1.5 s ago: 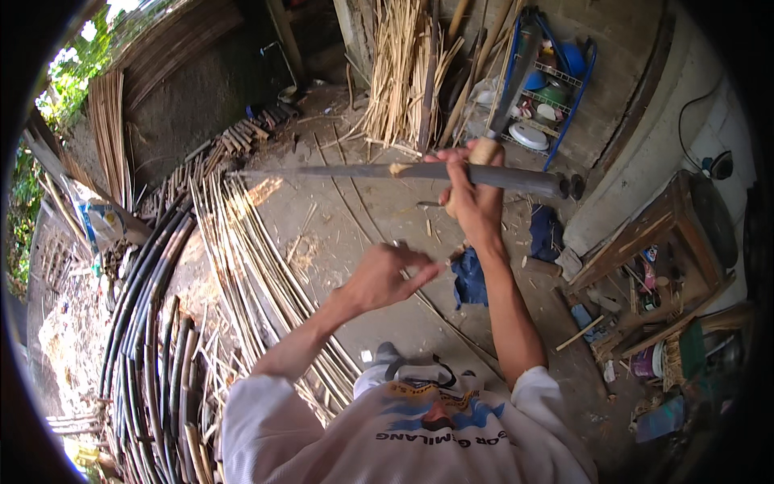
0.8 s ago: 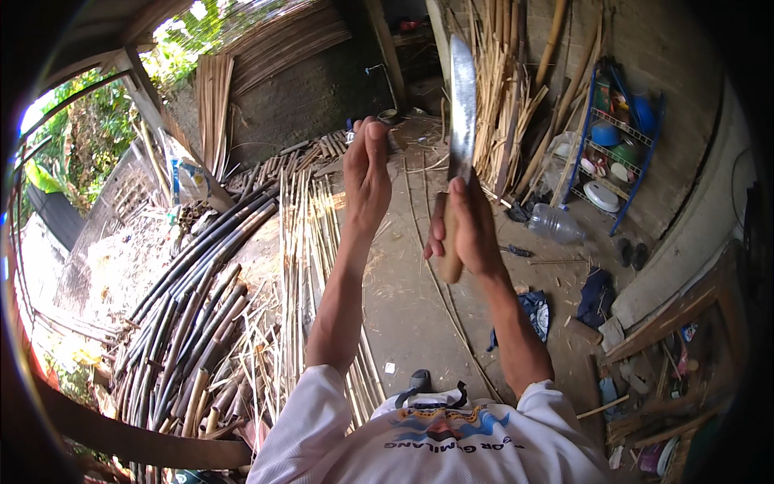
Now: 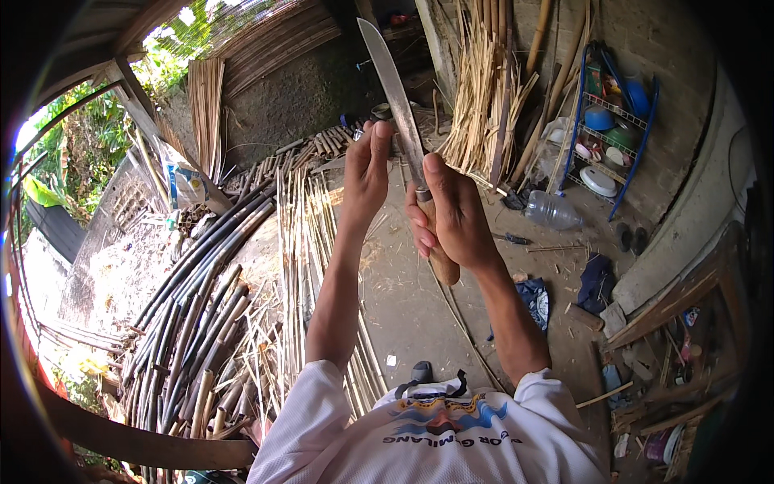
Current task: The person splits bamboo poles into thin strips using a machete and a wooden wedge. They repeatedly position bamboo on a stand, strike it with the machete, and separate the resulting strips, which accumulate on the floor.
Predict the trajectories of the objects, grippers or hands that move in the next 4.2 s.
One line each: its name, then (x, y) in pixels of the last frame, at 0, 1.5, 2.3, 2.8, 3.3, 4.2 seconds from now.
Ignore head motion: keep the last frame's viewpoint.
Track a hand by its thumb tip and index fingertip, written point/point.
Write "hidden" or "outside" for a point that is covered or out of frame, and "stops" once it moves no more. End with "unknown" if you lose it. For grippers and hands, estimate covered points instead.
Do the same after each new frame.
machete with wooden handle: (408, 133) (433, 92) (439, 129) (469, 127) (439, 90) (404, 95)
long dark-skinned bamboo strip: (362, 133) (413, 133) (414, 140) (436, 146) (434, 101) (400, 99)
left hand: (380, 126)/(394, 149) outside (484, 85)/(501, 76) (473, 70)/(471, 69) (463, 106)/(461, 66) (403, 14)/(412, 20)
right hand: (437, 157)/(418, 205) (434, 165)/(442, 166) (436, 167)/(442, 173) (458, 166)/(457, 178) (429, 132)/(433, 135) (383, 112)/(392, 119)

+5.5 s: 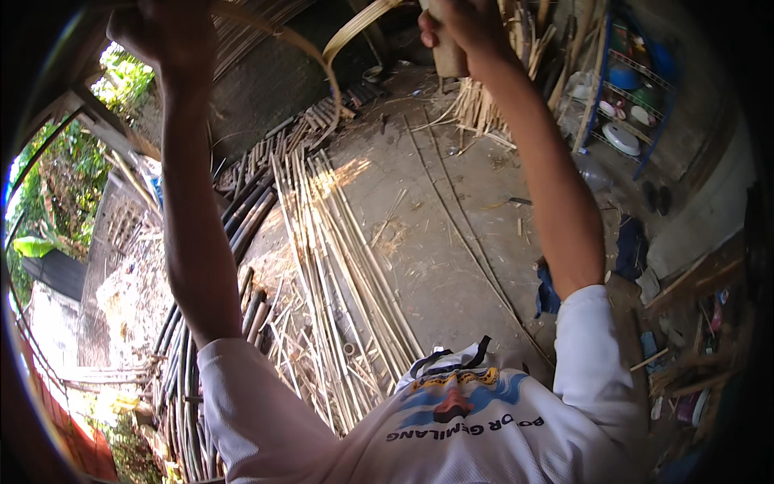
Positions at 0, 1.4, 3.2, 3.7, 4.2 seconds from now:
machete with wooden handle: (443, 36) (408, 66) (301, 19) (312, 22) (322, 26)
long dark-skinned bamboo strip: (329, 67) (370, 29) hidden hidden (308, 36)
right hand: outside (404, 82)/(409, 89) (302, 30)/(312, 35) (286, 99)/(290, 103) (321, 33)/(327, 37)

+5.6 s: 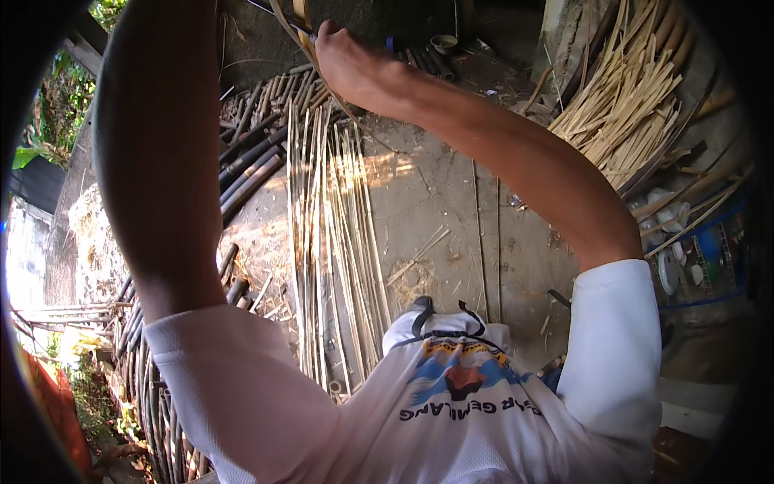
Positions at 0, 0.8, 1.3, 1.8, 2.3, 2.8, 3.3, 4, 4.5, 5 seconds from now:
machete with wooden handle: (300, 27) (524, 77) (644, 122) (695, 111) (560, 49) (340, 33) (238, 148) (278, 234) (267, 262) (312, 319)
long dark-skinned bamboo strip: hidden hidden (720, 103) (626, 119) (479, 164) (344, 202) (300, 238) (320, 273) (304, 308) (312, 324)
right hand: (332, 62)/(335, 45) (507, 79)/(488, 53) (661, 176)/(655, 178) (707, 120)/(690, 106) (581, 71)/(553, 80) (358, 79)/(369, 58) (280, 156)/(316, 157) (317, 252)/(329, 250) (277, 266)/(285, 259) (337, 328)/(351, 324)

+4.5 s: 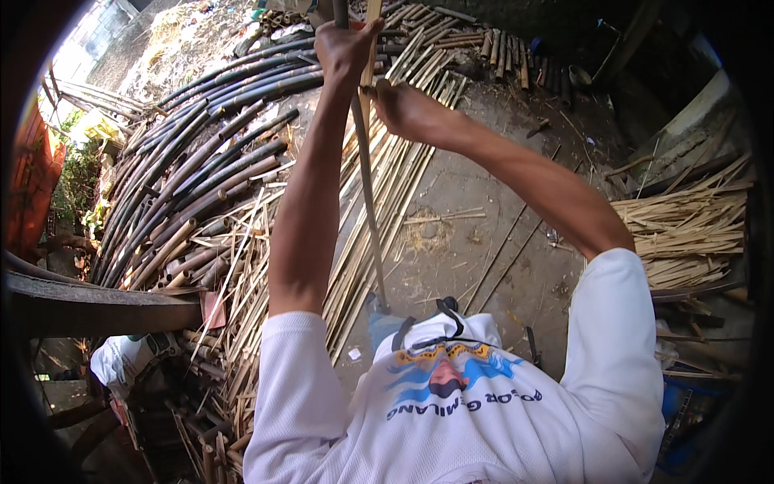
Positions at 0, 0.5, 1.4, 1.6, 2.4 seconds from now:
machete with wooden handle: (368, 91) (360, 168) (373, 241) (370, 235) (382, 247)
long dark-skinned bamboo strip: (364, 151) (359, 170) (367, 189) (372, 181) (377, 216)
left hand: (385, 23)/(365, 29) (388, 22)/(380, 31) (409, 33)/(394, 40) (384, 72)/(369, 60) (385, 171)/(380, 171)
right hand: (375, 97)/(382, 100) (375, 189)/(389, 195) (377, 255)/(387, 262) (384, 258)/(392, 263) (385, 259)/(391, 259)

